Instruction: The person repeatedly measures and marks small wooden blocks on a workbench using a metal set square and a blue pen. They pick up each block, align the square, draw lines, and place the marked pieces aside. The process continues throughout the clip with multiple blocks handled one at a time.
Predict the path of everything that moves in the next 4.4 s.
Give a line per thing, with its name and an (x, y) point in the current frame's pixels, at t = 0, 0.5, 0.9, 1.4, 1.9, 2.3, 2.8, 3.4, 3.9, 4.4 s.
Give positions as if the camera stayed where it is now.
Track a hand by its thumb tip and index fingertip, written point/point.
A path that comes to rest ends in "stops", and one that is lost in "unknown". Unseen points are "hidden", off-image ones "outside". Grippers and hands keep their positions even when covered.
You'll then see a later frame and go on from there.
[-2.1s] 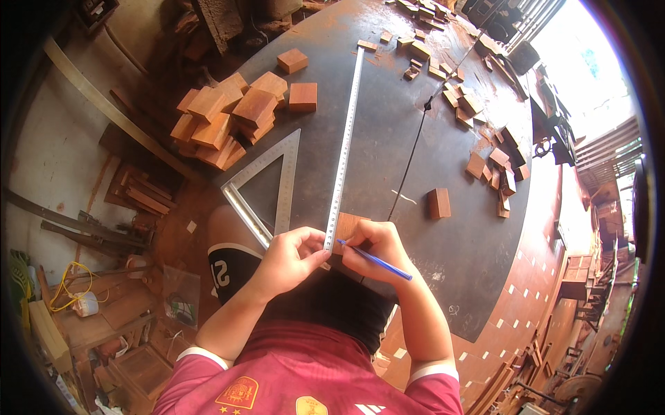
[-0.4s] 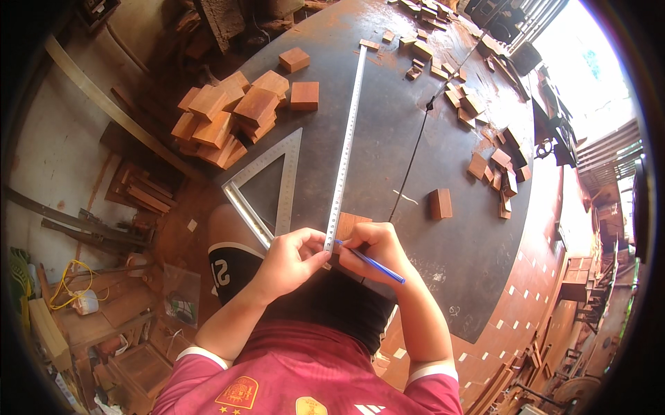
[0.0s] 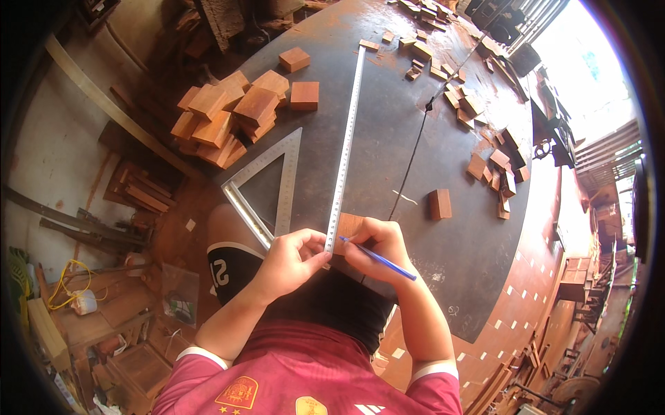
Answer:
triangular metal set square: (288, 188) (288, 188) (288, 188) (288, 188) (288, 188) (288, 188) (301, 232) (337, 238) stops
blue pen: (380, 259) (379, 252) (379, 252) (377, 252) (385, 243) (369, 244) (374, 235) (392, 245) (381, 239) (380, 238)
left hand: (329, 254)/(328, 243) (330, 255)/(330, 243) (332, 255)/(330, 244) (331, 255)/(330, 243) (318, 245)/(312, 221) (237, 226)/(230, 227) (261, 262)/(267, 254) (298, 271)/(300, 269) (298, 262)/(298, 267) (302, 263)/(300, 271)
right hand: (346, 243)/(356, 244) (348, 236)/(359, 236) (347, 236)/(358, 237) (345, 238)/(356, 238) (356, 225)/(365, 224) (353, 266)/(351, 218) (345, 254)/(363, 206) (361, 224)/(367, 214) (356, 221)/(363, 222) (355, 219)/(360, 223)

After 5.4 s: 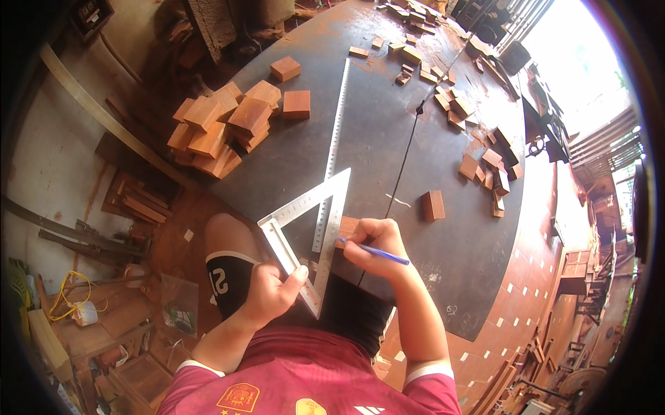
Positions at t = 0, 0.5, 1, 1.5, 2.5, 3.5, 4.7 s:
triangular metal set square: (329, 240) (332, 241) (343, 242) (345, 241) (345, 240) (296, 217) (296, 213)
blue pen: (375, 251) (406, 235) (390, 240) (389, 239) (385, 241) stops
left hand: (303, 269)/(298, 277) (301, 268)/(300, 271) (313, 268)/(313, 271) (317, 268)/(316, 278) (318, 268)/(316, 278) (261, 238)/(263, 247) (264, 232)/(270, 252)
right hand: (345, 244)/(357, 248) (376, 223)/(381, 226) (365, 224)/(368, 226) (362, 224)/(368, 226) (359, 227)/(365, 230) (363, 234)/(372, 239) (363, 233)/(370, 236)

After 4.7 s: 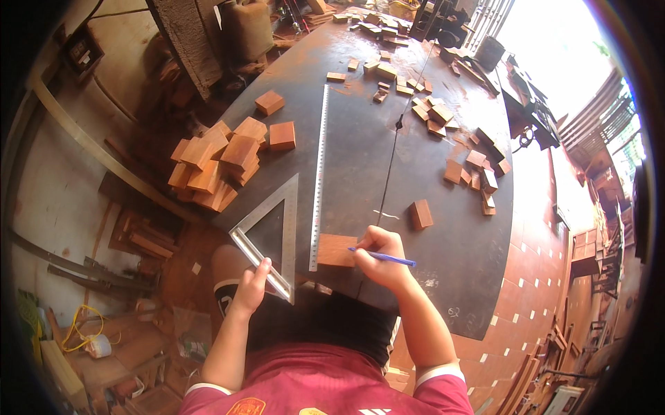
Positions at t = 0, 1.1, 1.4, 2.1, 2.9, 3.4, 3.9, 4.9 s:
blue pen: (382, 256) (373, 256) (374, 257) (400, 245) (402, 248) stops
small wooden block: (336, 250) (336, 250) (336, 250) (338, 251) (351, 276) (351, 273) stops
left hand: (265, 258)/(273, 276) (254, 256)/(257, 269) (250, 262)/(244, 257) (322, 268)/(321, 231) (344, 296)/(340, 254) (337, 289)/(334, 261) (331, 282)/(333, 262) (327, 288)/(329, 256)
right hand: (356, 248)/(363, 251) (352, 250)/(357, 250) (351, 250)/(356, 250) (375, 231)/(379, 233) stops

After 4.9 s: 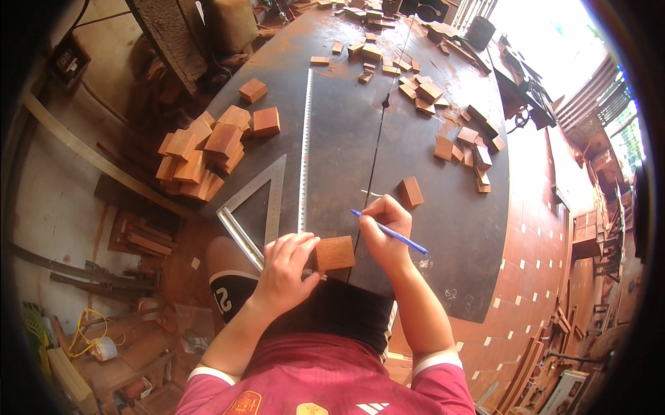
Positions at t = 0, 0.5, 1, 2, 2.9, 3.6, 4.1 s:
long steel ruler: (304, 158) (304, 158) (304, 158) (304, 158) (297, 163) (287, 135) (283, 119)
blue pen: (391, 231) (373, 229) (342, 251) (376, 225) (353, 228) (377, 223) (369, 226)
small wooden block: (335, 253) (331, 251) (325, 249) (341, 212) (335, 219) (333, 220) (333, 225)
left hand: (317, 272)/(317, 239) (290, 252)/(278, 228) (248, 255)/(225, 236) (302, 248)/(289, 250) (282, 258)/(278, 250) stops
right hand: (362, 216)/(365, 217) (342, 217)/(348, 220) (326, 267)/(321, 232) (351, 211)/(362, 198) (334, 241)/(339, 202) (344, 245)/(350, 195) (337, 251)/(343, 201)

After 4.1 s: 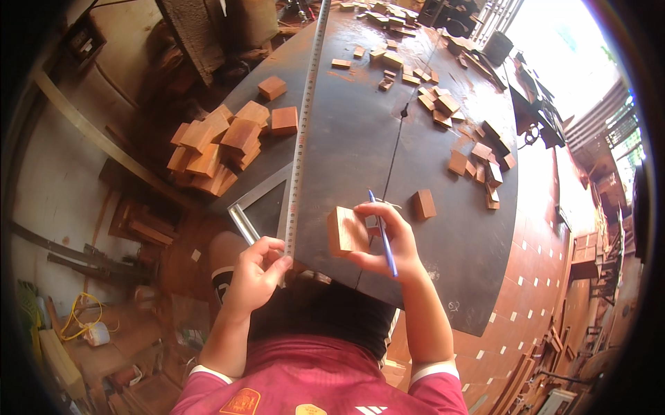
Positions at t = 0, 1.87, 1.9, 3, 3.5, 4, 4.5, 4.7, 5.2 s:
long steel ruler: (303, 119) (330, 157) stops
blue pen: (383, 234) (367, 248) (366, 248) (385, 237) (356, 246) (364, 257) (469, 134) (455, 116) (461, 175)
small wooden block: (347, 231) (342, 234) (341, 234) (306, 196) (281, 79) (288, 89) (294, 98) stops
small wooden block: (447, 105) (447, 105) (447, 105) (447, 105) (447, 105) (447, 105) (447, 105) (445, 106) (444, 151)
left hand: (289, 259)/(287, 251) (236, 240)/(219, 232) (238, 242)/(225, 234) (298, 215)/(303, 175) (278, 93)/(269, 68) (295, 82)/(270, 71) (297, 81)/(273, 77) (295, 80)/(274, 80) (298, 81)/(280, 69)
right hand: (350, 258)/(359, 208) (345, 246)/(354, 223) (345, 246)/(354, 224) (354, 227)/(361, 218) (342, 227)/(349, 222) (353, 236)/(359, 230) (460, 127)/(469, 121) (445, 115)/(460, 109) (441, 167)/(460, 158)

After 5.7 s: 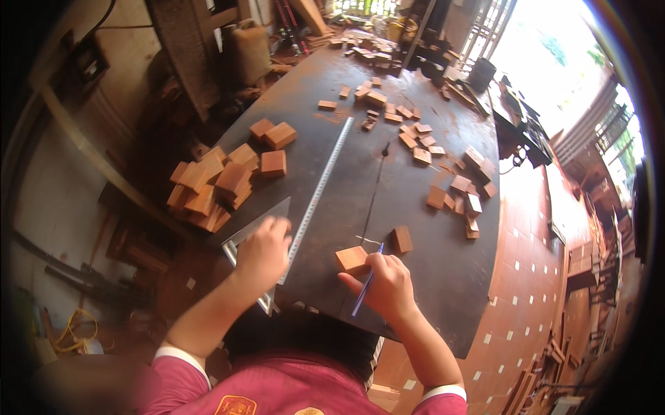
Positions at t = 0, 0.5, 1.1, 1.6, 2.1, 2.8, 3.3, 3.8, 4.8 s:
long steel ruler: (319, 194) (318, 196) (319, 195) (322, 215) (326, 211) stops
blue pen: (367, 281) (350, 286) (349, 284) (341, 292) (341, 294) (353, 305) (346, 310) stops
small wooden block: (352, 259) (331, 279) (331, 277) (319, 286) stops
left hand: (291, 238)/(287, 228) (289, 277)/(281, 273) (289, 274)/(280, 271) (295, 294)/(296, 285) (301, 294)/(301, 288) stops
right hand: (345, 278)/(370, 268) (331, 298)/(339, 269) (334, 292)/(336, 268) (325, 303)/(326, 277) (323, 307)/(327, 279) (326, 298)/(334, 295) (319, 301)/(326, 298) stops

